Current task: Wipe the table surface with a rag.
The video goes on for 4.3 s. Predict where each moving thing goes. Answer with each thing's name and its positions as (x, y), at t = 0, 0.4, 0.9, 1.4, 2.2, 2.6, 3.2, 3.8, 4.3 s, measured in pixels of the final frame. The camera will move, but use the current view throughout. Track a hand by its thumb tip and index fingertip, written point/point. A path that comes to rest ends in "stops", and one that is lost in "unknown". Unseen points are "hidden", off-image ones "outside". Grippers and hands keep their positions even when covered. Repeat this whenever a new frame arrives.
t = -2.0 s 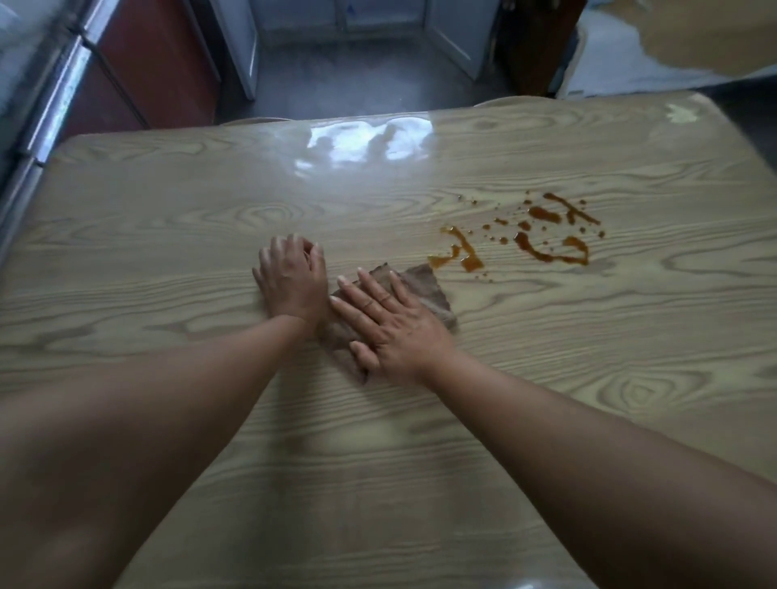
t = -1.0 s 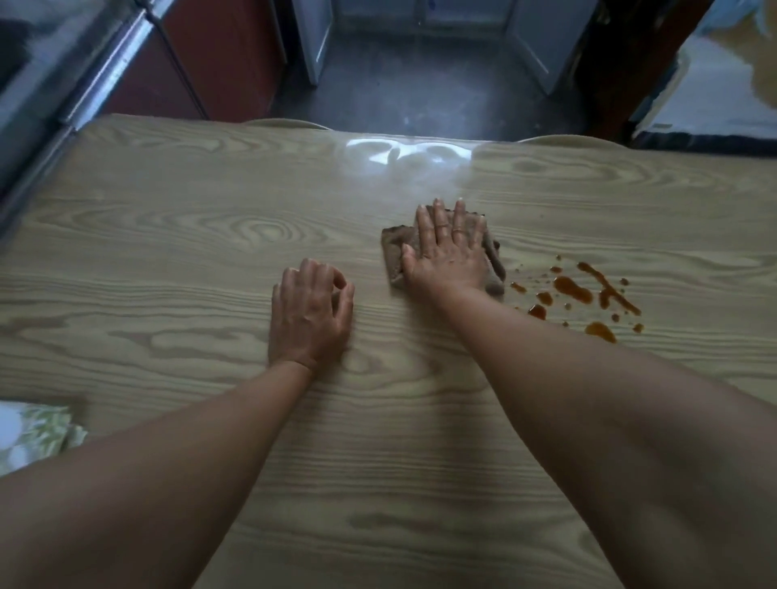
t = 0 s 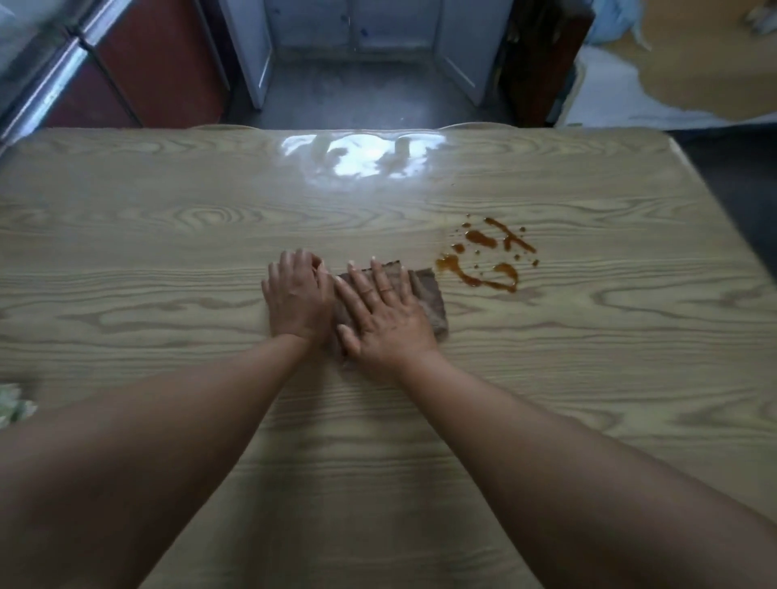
brown rag: (391, 304) (429, 284) (432, 224) (455, 216) (468, 285) (464, 234) (503, 226) (509, 286) (506, 307)
left hand: (323, 266)/(314, 273) (363, 250)/(355, 254) (373, 255)/(362, 260) (375, 256)/(364, 259) (382, 259)/(369, 262) stops
right hand: (338, 321)/(339, 272) (383, 284)/(385, 242) (403, 218)/(412, 183) (425, 202)/(452, 174) (431, 282)/(447, 238) (433, 227)/(446, 192) (473, 216)/(493, 186) (474, 273)/(504, 238) (461, 348)/(485, 306)

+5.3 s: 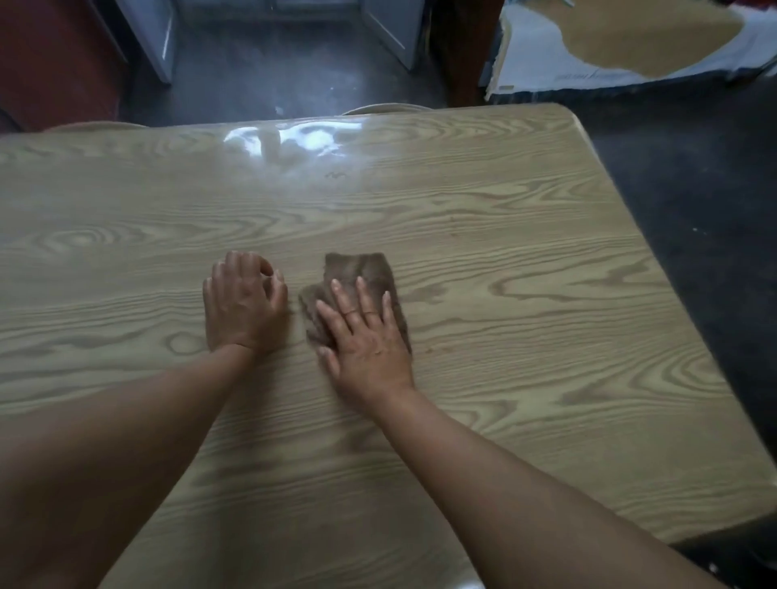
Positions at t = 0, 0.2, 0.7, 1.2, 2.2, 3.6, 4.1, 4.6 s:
brown rag: (357, 304) (401, 294) (350, 359) (506, 324) (515, 393) (514, 245) (445, 197) (381, 182)
left hand: (275, 275)/(265, 275) (273, 278)/(264, 276) (308, 290)/(299, 277) (357, 296)/(351, 281) (341, 343)/(338, 326) (380, 242)/(373, 234) (336, 196)/(329, 192) (280, 195)/(276, 191)
right hand: (324, 351)/(326, 316) (396, 333)/(376, 304) (312, 420)/(300, 367) (507, 350)/(486, 312) (507, 418)/(489, 393) (505, 257)/(488, 235) (441, 211)/(423, 191) (381, 189)/(362, 190)

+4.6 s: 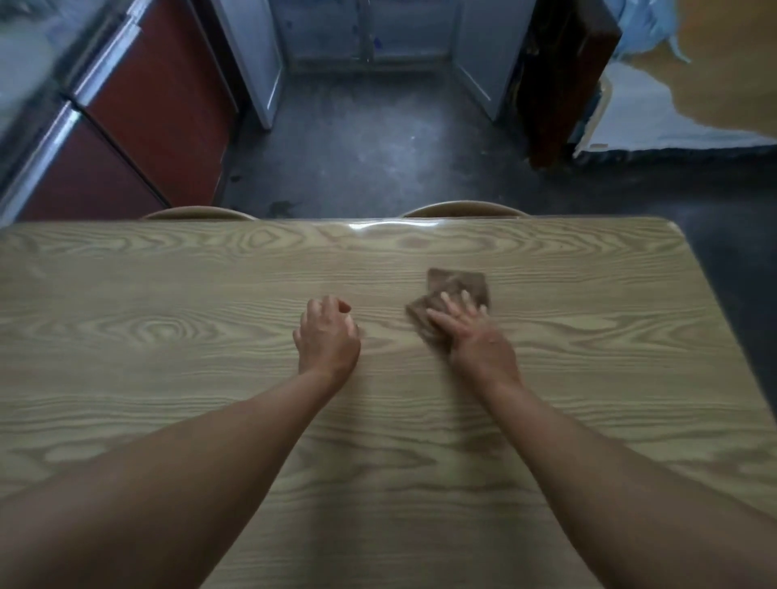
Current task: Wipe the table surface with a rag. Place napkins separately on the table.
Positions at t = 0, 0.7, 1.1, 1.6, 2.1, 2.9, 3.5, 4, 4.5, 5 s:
brown rag: (449, 304) (210, 326) (94, 427) (353, 501) (205, 568) outside (3, 402) stops
left hand: (345, 315)/(342, 306) (71, 394)/(82, 377) outside/(0, 441) (144, 579)/(171, 544) outside outside outside outside outside outside
right hand: (448, 325)/(428, 310) (153, 364)/(143, 330) (17, 490)/outside outside/(290, 535) outside outside outside outside outside outside

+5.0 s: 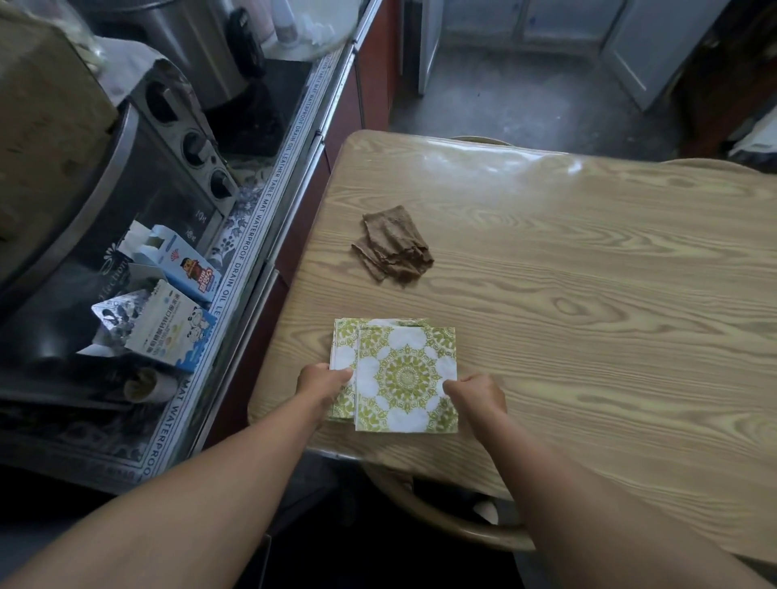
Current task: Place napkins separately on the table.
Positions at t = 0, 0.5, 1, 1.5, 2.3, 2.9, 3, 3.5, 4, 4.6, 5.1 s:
green and white patterned napkin: (407, 378) (407, 378) (436, 379) (441, 379) (434, 377) stops
green and white patterned napkin: (342, 362) (348, 355) (349, 327) (346, 310) (532, 392) (726, 505) (749, 516) outside outside outside outside
green and white patterned napkin: hidden hidden hidden hidden hidden hidden hidden hidden (757, 447) (730, 416) (741, 400)
left hand: (349, 374)/(345, 372) (365, 365)/(357, 365) (323, 326)/(326, 328) (323, 310)/(325, 310) (517, 378)/(480, 368) (690, 482)/(670, 477) (714, 498)/(694, 490) (758, 459)/(727, 464) outside/(758, 445) (716, 407)/(697, 411) (736, 392)/(721, 392)
right hand: (451, 390)/(459, 398) (457, 390)/(450, 395) (488, 399)/(481, 402) (498, 401)/(490, 405) (584, 399)/(573, 411) (770, 538)/outside outside outside outside outside outside

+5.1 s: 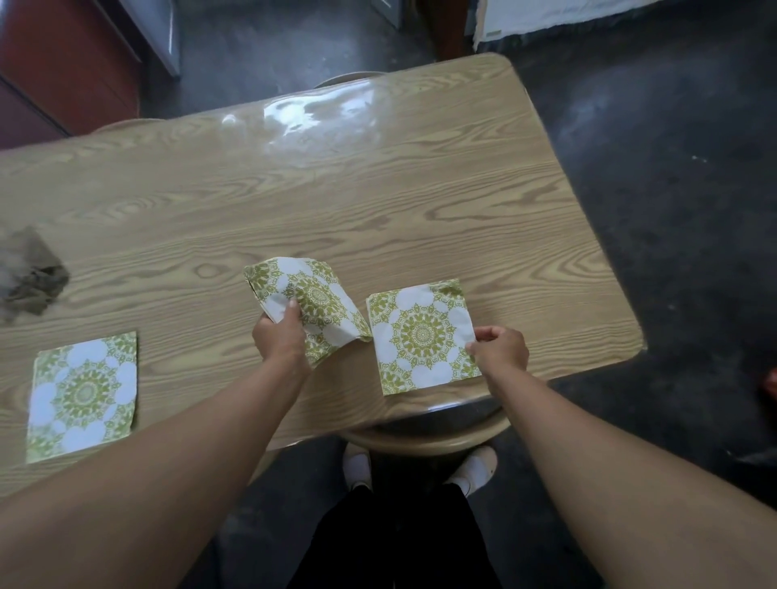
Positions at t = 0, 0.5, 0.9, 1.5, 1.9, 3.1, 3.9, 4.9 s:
green and white patterned napkin: (422, 335) (417, 309) stops
green and white patterned napkin: (310, 304) (447, 270) (578, 290) (618, 194) (608, 147) outside outside outside
left hand: (296, 300)/(293, 304) (439, 261)/(435, 263) (554, 286)/(542, 288) (581, 205)/(565, 213) (560, 166)/(556, 172) (485, 9)/(477, 22) outside (260, 38)/(262, 54)
right hand: (469, 344)/(470, 334) (545, 300)/(525, 319) (617, 271)/(601, 289) (634, 200)/(627, 198) (616, 158)/(616, 156) outside outside (227, 8)/(230, 19)

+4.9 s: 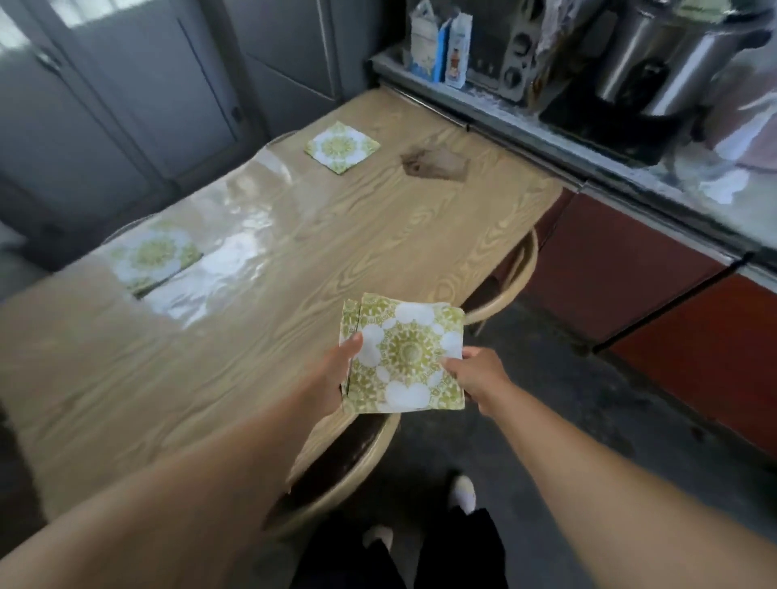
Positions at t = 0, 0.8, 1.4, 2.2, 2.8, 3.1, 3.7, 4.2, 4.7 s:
green and white patterned napkin: (409, 353) (295, 358) (281, 377) (269, 378) (272, 389) (276, 386) (287, 382) stops
green and white patterned napkin: hidden (238, 388) (180, 435) (167, 435) (148, 436) (152, 429) (238, 354) (352, 315) (414, 265)
left hand: (363, 334)/(376, 345) (242, 368)/(251, 391) (153, 459)/(169, 443) (146, 453)/(165, 441) (126, 456)/(143, 443) (132, 448)/(148, 434) (211, 370)/(225, 366) (321, 320)/(324, 331) (395, 280)/(389, 279)
right hand: (442, 359)/(439, 359) (321, 345)/(324, 345) (311, 359)/(316, 364) (300, 359)/(294, 360) (301, 366)/(291, 363) (304, 371)/(298, 356) (308, 304)/(317, 328) (372, 295)/(372, 293) (430, 250)/(431, 248)

